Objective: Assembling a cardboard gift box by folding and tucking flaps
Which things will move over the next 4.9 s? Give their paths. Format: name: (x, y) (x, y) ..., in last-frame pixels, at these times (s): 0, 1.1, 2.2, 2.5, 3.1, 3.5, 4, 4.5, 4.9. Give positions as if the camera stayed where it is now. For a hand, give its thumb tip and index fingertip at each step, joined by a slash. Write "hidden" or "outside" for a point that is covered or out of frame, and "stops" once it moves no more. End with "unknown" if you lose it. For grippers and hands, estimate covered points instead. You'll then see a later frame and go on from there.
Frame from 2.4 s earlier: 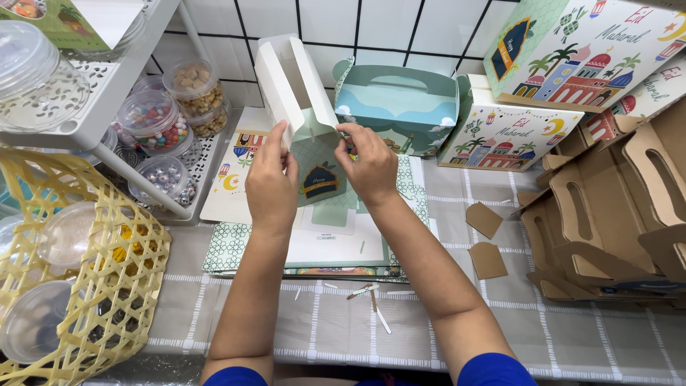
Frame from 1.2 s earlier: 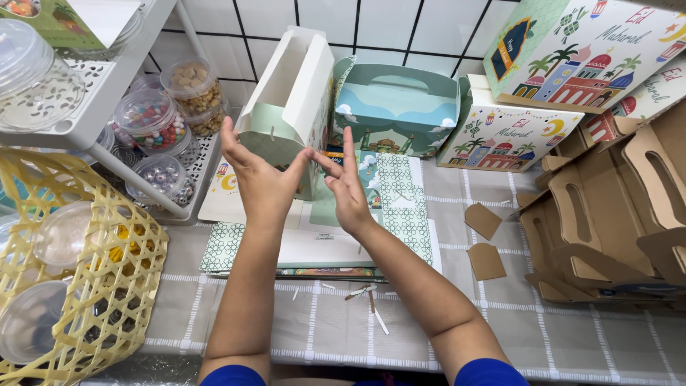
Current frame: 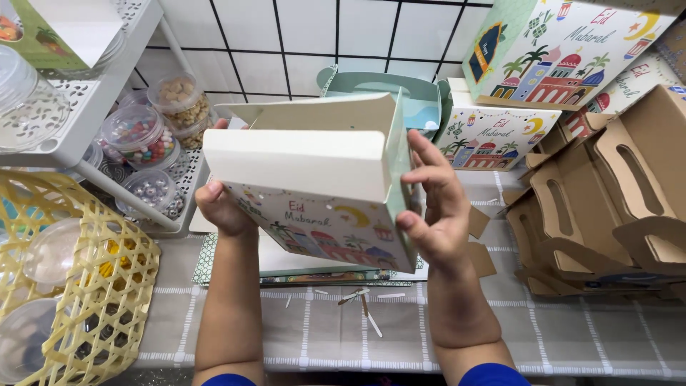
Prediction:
white and green Eid Mubarak gift box: (308, 180) (298, 191) (302, 196) (303, 196) (314, 199) (333, 176) (350, 179) (353, 202) (346, 225)
left hand: (218, 188)/(219, 118) (198, 199)/(198, 123) (205, 197)/(217, 123) (206, 200)/(220, 126) (215, 198)/(236, 124) (245, 203)/(244, 149) (272, 205)/(258, 152) (264, 228)/(264, 143) (254, 244)/(260, 147)
right hand: (399, 220)/(405, 179) (366, 268)/(390, 243) (374, 283)/(395, 195) (380, 276)/(402, 189) (380, 275)/(402, 231) (411, 223)/(431, 124) (427, 217)/(440, 144) (439, 269)/(438, 187) (439, 324)/(421, 255)

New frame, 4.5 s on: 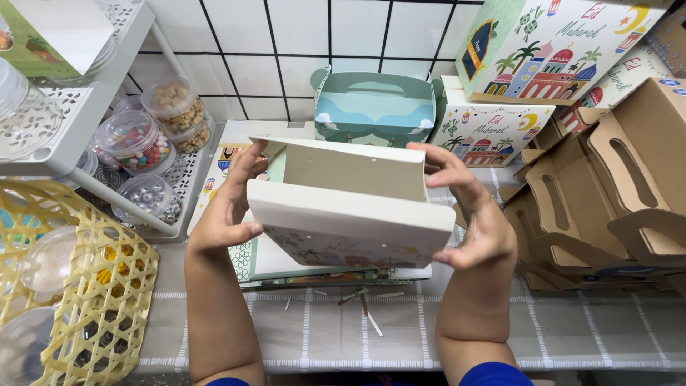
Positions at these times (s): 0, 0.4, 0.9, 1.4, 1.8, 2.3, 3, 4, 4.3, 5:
white and green Eid Mubarak gift box: (346, 202) (340, 224) (337, 226) (335, 222) (334, 207) (330, 199) (353, 180) (367, 174) stops
left hand: (259, 230)/(258, 145) (249, 245)/(253, 149) (242, 260)/(257, 159) (238, 269)/(263, 192) (235, 261)/(244, 192) (236, 231)/(238, 178) (272, 211)/(270, 173) (318, 185)/(302, 175) (322, 214)/(306, 186) (319, 195)/(286, 141)
right hand: (433, 265)/(429, 184) (433, 320)/(412, 252) (425, 312)/(399, 248) (412, 273)/(413, 207) (427, 257)/(451, 167) (420, 246)/(424, 175) (441, 191)/(440, 139) (436, 169)/(420, 123) (429, 164)/(418, 133) (425, 161)/(414, 125)

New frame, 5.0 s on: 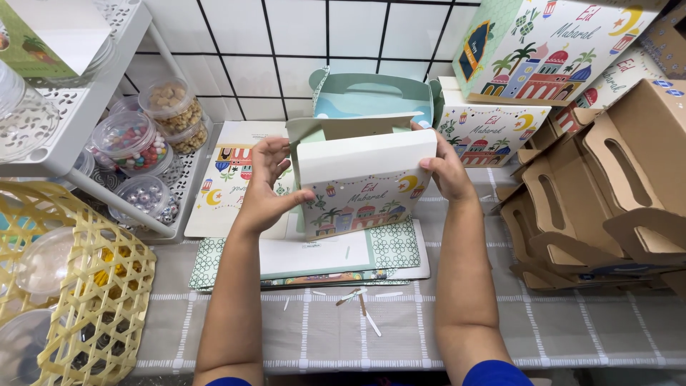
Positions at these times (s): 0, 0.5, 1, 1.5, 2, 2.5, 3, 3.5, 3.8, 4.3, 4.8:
white and green Eid Mubarak gift box: (360, 175) (362, 182) (361, 185) (363, 184) (360, 186) (364, 185) (370, 179) stops
left hand: (317, 198)/(283, 145) (329, 225)/(310, 160) (323, 220)/(304, 170) (324, 219)/(298, 172) (324, 213)/(310, 176) (337, 204)/(316, 166) (363, 213)/(331, 182) (369, 219)/(335, 192) (375, 224)/(340, 195) (383, 230)/(340, 190) (385, 233)/(352, 223)
right hand: (422, 164)/(411, 128) (419, 155)/(418, 140) (419, 163)/(402, 145) (420, 165)/(404, 150) (409, 162)/(402, 154) (406, 159)/(396, 150) (356, 189)/(363, 168) (361, 189)/(369, 179) (361, 183)/(369, 182) (369, 181)/(376, 182) (383, 170)/(388, 174)

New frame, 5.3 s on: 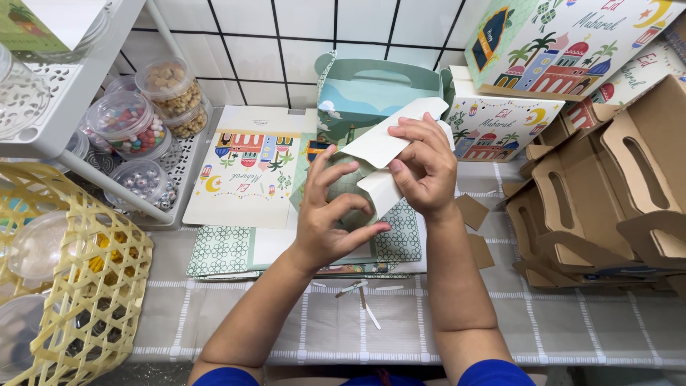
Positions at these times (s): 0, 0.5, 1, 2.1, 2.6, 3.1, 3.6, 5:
white and green Eid Mubarak gift box: (381, 169) (383, 170) (382, 170) (389, 176) (397, 189) (399, 192) (404, 180) (376, 165)
left hand: (391, 224)/(366, 214) (384, 219)/(363, 214) (386, 221)/(365, 211) (389, 230)/(362, 188) (400, 247)/(376, 224) (400, 246)/(388, 222) (384, 226)/(369, 199) (344, 188)/(321, 152)
right hand: (390, 160)/(396, 165) (376, 182)/(379, 163) (378, 175)/(386, 172) (380, 181)/(363, 151) (382, 203)/(380, 157) (381, 201)/(393, 184) (369, 182)/(374, 175) (331, 156)/(339, 152)

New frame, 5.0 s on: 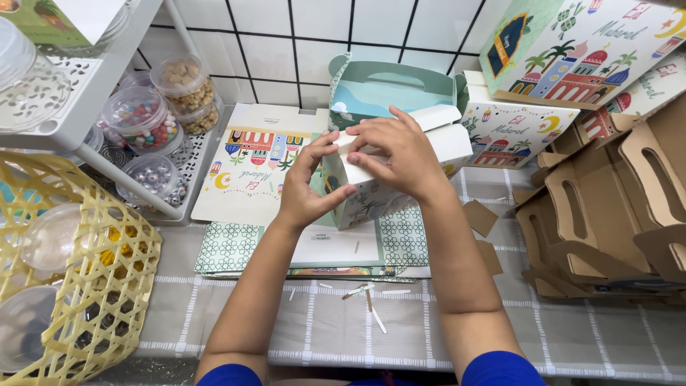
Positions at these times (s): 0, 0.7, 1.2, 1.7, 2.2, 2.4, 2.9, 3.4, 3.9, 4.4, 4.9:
white and green Eid Mubarak gift box: (391, 166) (384, 172) (336, 185) (343, 186) (345, 188) (369, 193) (398, 215) (395, 210) (394, 199) (418, 176) (407, 178)
left hand: (359, 189)/(337, 151) (348, 193)/(329, 147) (295, 196)/(285, 156) (342, 194)/(325, 157) (285, 197)/(267, 123) (346, 223)/(316, 141) (425, 255)/(382, 194) (378, 202)/(380, 173) (387, 257)/(363, 190) (404, 225)/(384, 177) (391, 234)/(374, 161)
right hand: (346, 156)/(354, 153) (328, 163)/(333, 156) (368, 181)/(362, 159) (362, 180)/(364, 160) (381, 179)/(380, 166) (415, 184)/(413, 170) (424, 237)/(417, 206) (398, 230)/(392, 213) (413, 208)/(407, 189) (417, 188)/(418, 174) (402, 200)/(406, 183)

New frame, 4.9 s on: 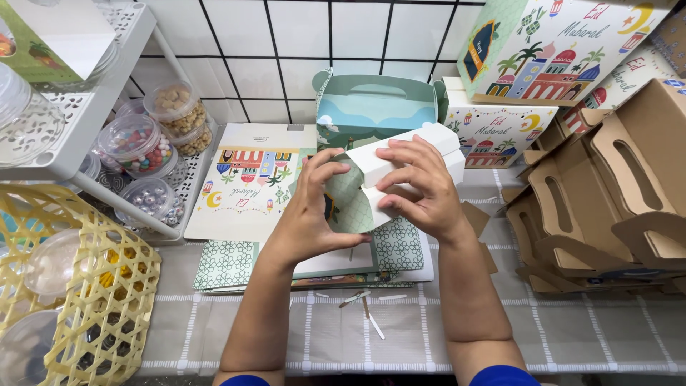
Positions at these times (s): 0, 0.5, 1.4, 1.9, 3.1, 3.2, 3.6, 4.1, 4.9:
left hand: (371, 238)/(346, 169) (372, 236)/(345, 174) (381, 221)/(371, 209) (378, 211)/(372, 204) (382, 227)/(358, 172) (383, 229)/(361, 179) (386, 233)/(374, 189) (391, 237)/(375, 189) (366, 247)/(363, 191)
right hand: (376, 204)/(380, 187) (374, 200)/(372, 169) (382, 186)/(383, 176) (383, 183)/(388, 172) (385, 196)/(377, 165) (388, 197)/(378, 165) (394, 186)/(383, 162) (388, 179)/(388, 166) (360, 217)/(369, 199)

